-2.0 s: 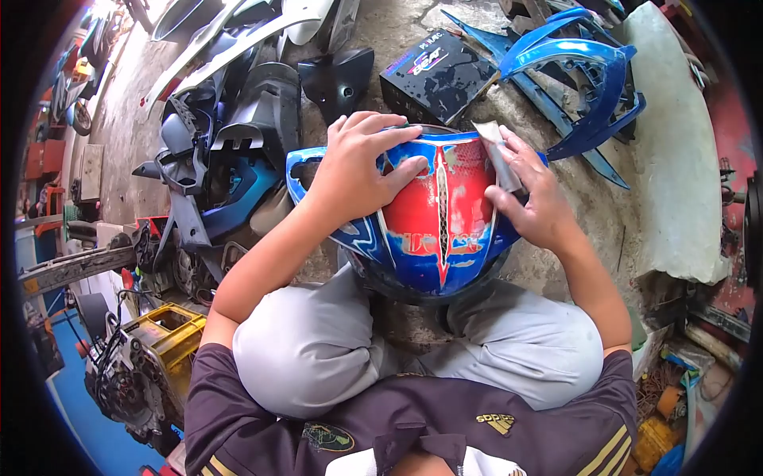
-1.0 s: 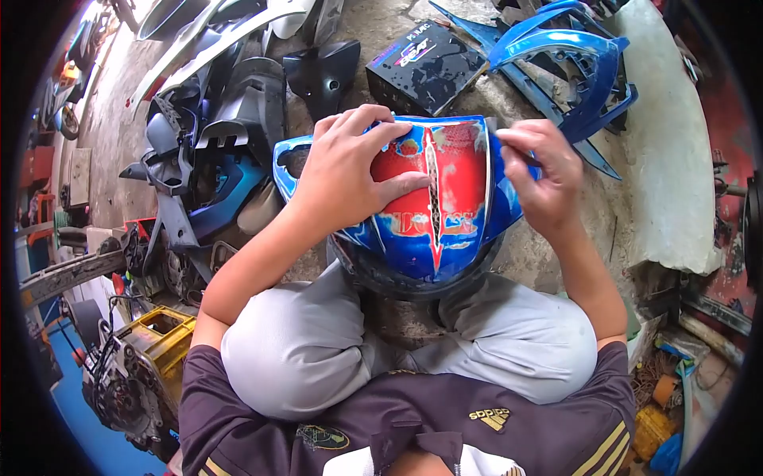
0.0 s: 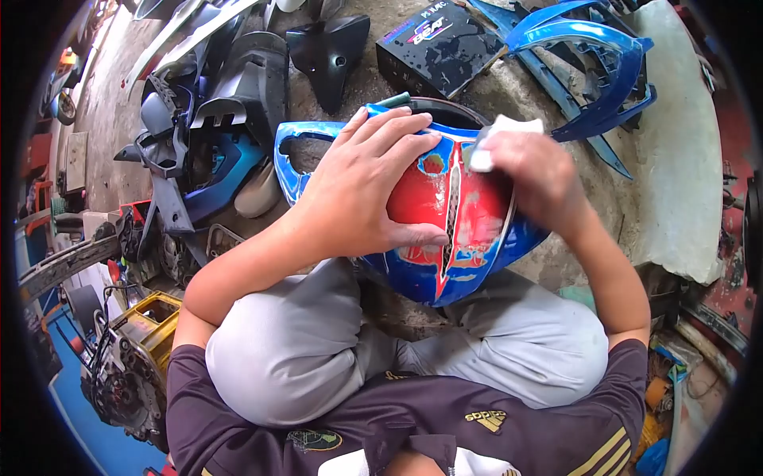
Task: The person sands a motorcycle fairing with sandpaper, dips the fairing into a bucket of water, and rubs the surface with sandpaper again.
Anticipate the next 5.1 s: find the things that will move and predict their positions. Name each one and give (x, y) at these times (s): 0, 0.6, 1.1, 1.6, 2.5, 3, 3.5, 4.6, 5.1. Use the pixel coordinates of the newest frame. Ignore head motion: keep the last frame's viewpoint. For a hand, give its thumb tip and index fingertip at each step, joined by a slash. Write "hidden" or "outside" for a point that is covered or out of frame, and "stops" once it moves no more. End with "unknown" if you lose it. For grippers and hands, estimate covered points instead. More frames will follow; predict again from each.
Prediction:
folded piece of sandpaper: (501, 140) (485, 171) (492, 144) (498, 143) (499, 145) (485, 169) (481, 167) (549, 135) (533, 167)
right hand: (494, 183)/(487, 170) (481, 221)/(470, 202) (501, 178)/(480, 149) (506, 172)/(485, 148) (498, 178)/(480, 157) (484, 202)/(464, 183) (487, 203)/(462, 182) (581, 123)/(568, 106) (521, 169)/(512, 153)

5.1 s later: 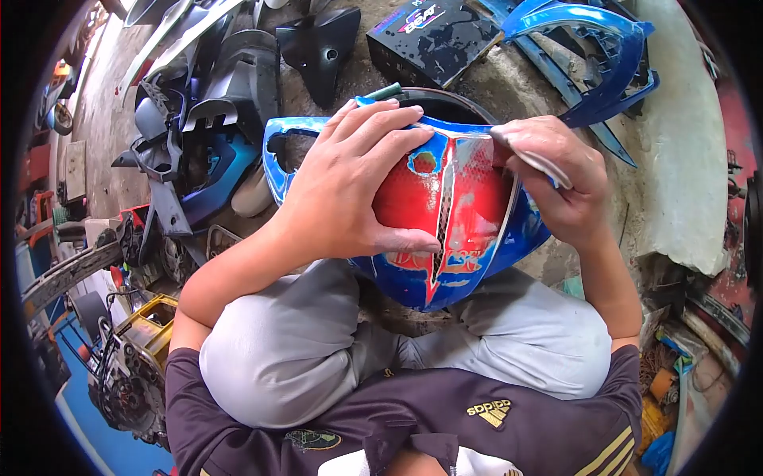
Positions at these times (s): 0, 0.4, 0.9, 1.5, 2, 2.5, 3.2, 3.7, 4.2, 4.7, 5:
folded piece of sandpaper: (531, 158) (482, 162) (486, 155) (494, 148) (483, 165) (498, 133) (483, 150) (491, 124) (490, 130) (482, 145) (484, 127)
left hand: (424, 243)/(428, 129) (425, 242)/(426, 129) (427, 251)/(430, 140) (426, 247)/(432, 138) (425, 246)/(428, 138) (427, 246)/(430, 137) (426, 250)/(427, 142) (427, 252)/(430, 147) stops
right hand: (517, 160)/(506, 143) (494, 171)/(478, 146) (495, 179)/(481, 161) (485, 193)/(475, 169) (473, 211)/(462, 196) (491, 168)/(482, 151) (479, 185)/(468, 176) (486, 166)/(478, 149) (487, 170)/(477, 155) (478, 192)/(463, 181) (490, 158)/(478, 146)

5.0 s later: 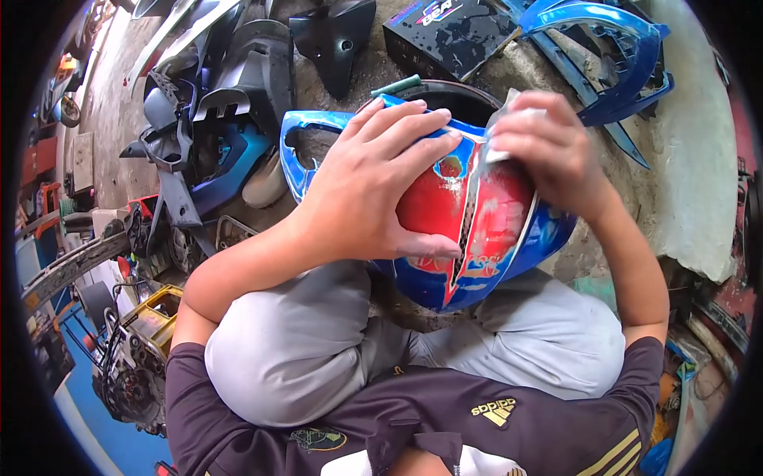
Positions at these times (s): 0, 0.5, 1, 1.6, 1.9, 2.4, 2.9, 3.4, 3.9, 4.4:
folded piece of sandpaper: (509, 123) (515, 129) (505, 137) (510, 134) (504, 132) (514, 120) (511, 140) (508, 161) (505, 127) (545, 134)
left hand: (444, 248)/(457, 140) (444, 250)/(458, 140) (446, 246)/(458, 135) (446, 241)/(456, 131) (444, 244)/(454, 133) (446, 245)/(457, 134) (446, 248)/(459, 134) (443, 246)/(454, 133) (444, 248)/(456, 130) (446, 240)/(452, 124)
right hand: (513, 154)/(503, 142) (511, 169)/(503, 157) (500, 179)/(487, 174) (508, 176)/(499, 170) (501, 173)/(495, 171) (515, 158)/(509, 145) (505, 185)/(497, 176) (505, 202)/(493, 201) (510, 166)/(504, 155) (542, 171)/(535, 163)

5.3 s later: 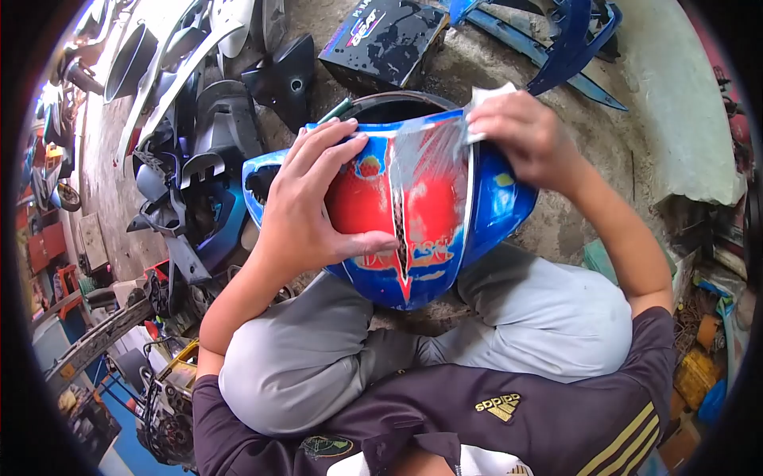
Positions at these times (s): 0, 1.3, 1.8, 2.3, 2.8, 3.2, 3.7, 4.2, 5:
folded piece of sandpaper: (485, 108) (468, 135) (472, 114) (476, 114) (480, 118) (473, 118) (477, 109) (474, 118) (470, 148)
right hand: (493, 139)/(482, 134) (477, 166)/(463, 169) (487, 143)/(474, 141) (491, 135)/(475, 122) (495, 142)/(474, 130) (483, 142)/(466, 128) (482, 131)/(466, 118) (482, 147)/(471, 127) (480, 174)/(479, 164)

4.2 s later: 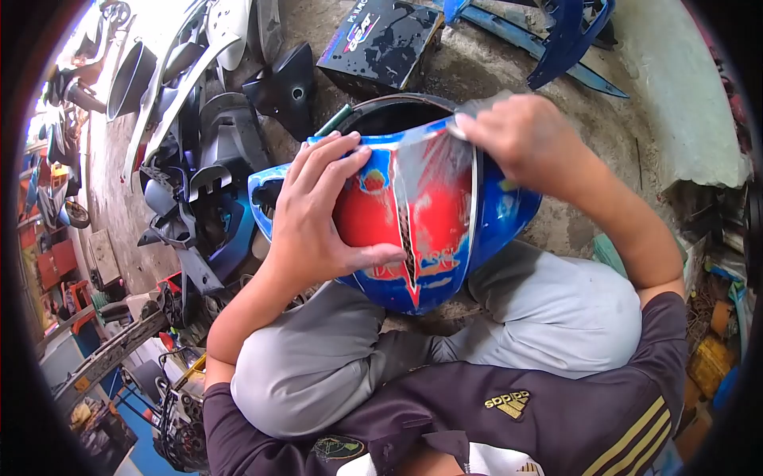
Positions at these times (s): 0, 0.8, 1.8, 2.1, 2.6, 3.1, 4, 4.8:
blue and red motorcycle fairing: (403, 218) (407, 219) (404, 217) (405, 210) (407, 207) (396, 201) (385, 181) (386, 187)
folded piece of sandpaper: (472, 117) (470, 147) (473, 152) (477, 149) (487, 164) (499, 139) (488, 149) (487, 132)
left hand: (400, 250)/(362, 153) (402, 251)/(365, 151) (401, 249)/(363, 152) (392, 241)/(343, 151) (433, 250)/(355, 150) (398, 249)/(353, 158) (363, 230)/(356, 98) (392, 229)/(335, 108)
right hand: (482, 145)/(469, 126) (481, 173)/(480, 162) (485, 183)/(473, 163) (485, 180)/(466, 161) (505, 194)/(482, 179) (506, 181)/(494, 168) (496, 183)/(483, 172) (499, 161)/(483, 148)

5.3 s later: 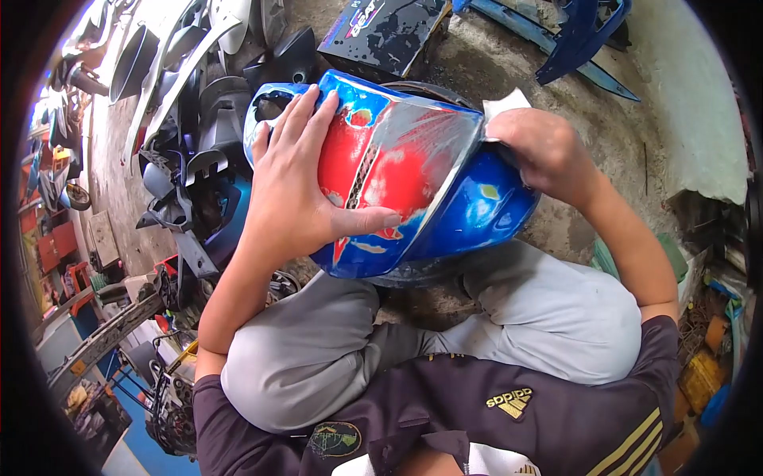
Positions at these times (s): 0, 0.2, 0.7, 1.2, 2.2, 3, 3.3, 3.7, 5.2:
folded piece of sandpaper: (502, 113) (498, 132) (485, 137) (491, 130) (468, 177) (483, 126) (470, 168) (477, 148) (456, 117)
right hand: (503, 147)/(492, 134) (507, 163)/(495, 149) (502, 156)/(484, 142) (505, 145)/(492, 131) (484, 189)/(466, 182) (498, 141)/(486, 129) (487, 170)/(470, 162) (495, 155)/(478, 143) (467, 136)/(454, 123)

